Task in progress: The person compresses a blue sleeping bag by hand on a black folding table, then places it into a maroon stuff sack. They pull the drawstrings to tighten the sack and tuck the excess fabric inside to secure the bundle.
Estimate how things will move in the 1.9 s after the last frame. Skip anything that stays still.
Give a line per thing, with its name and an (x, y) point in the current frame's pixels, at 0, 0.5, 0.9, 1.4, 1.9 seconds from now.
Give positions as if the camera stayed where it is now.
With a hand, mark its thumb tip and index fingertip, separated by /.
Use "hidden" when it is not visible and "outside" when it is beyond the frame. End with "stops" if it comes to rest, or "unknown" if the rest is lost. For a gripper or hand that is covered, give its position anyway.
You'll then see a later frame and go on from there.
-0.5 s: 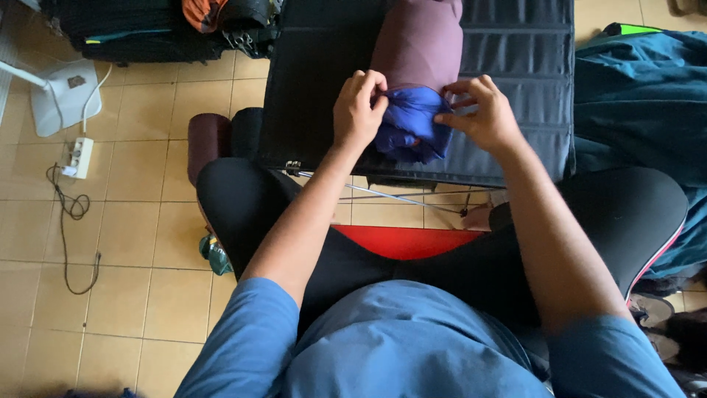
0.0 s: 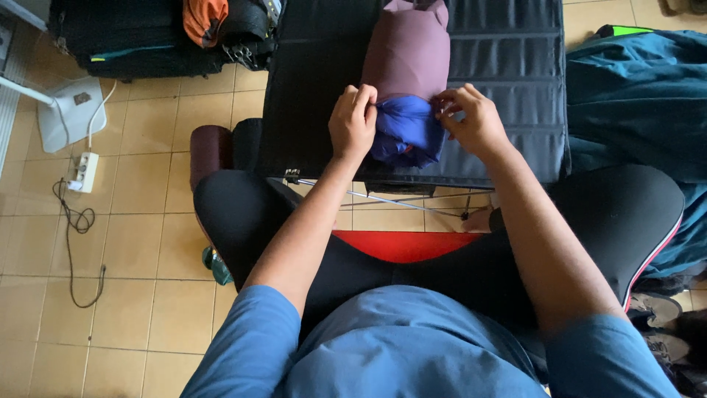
maroon stuff sack: (408, 51) (412, 51) (407, 55) (403, 60) (394, 40)
blue sleeping bag: (405, 130) (412, 131) (410, 143) (408, 146) (395, 117)
left hand: (370, 105)/(371, 103) (398, 111)/(392, 92) (400, 118)/(391, 116) (393, 115)/(391, 128) (343, 104)/(345, 107)
right hand: (440, 113)/(438, 101) (443, 111)/(441, 107) (426, 117)/(432, 112) (428, 124)/(430, 132) (431, 100)/(429, 86)

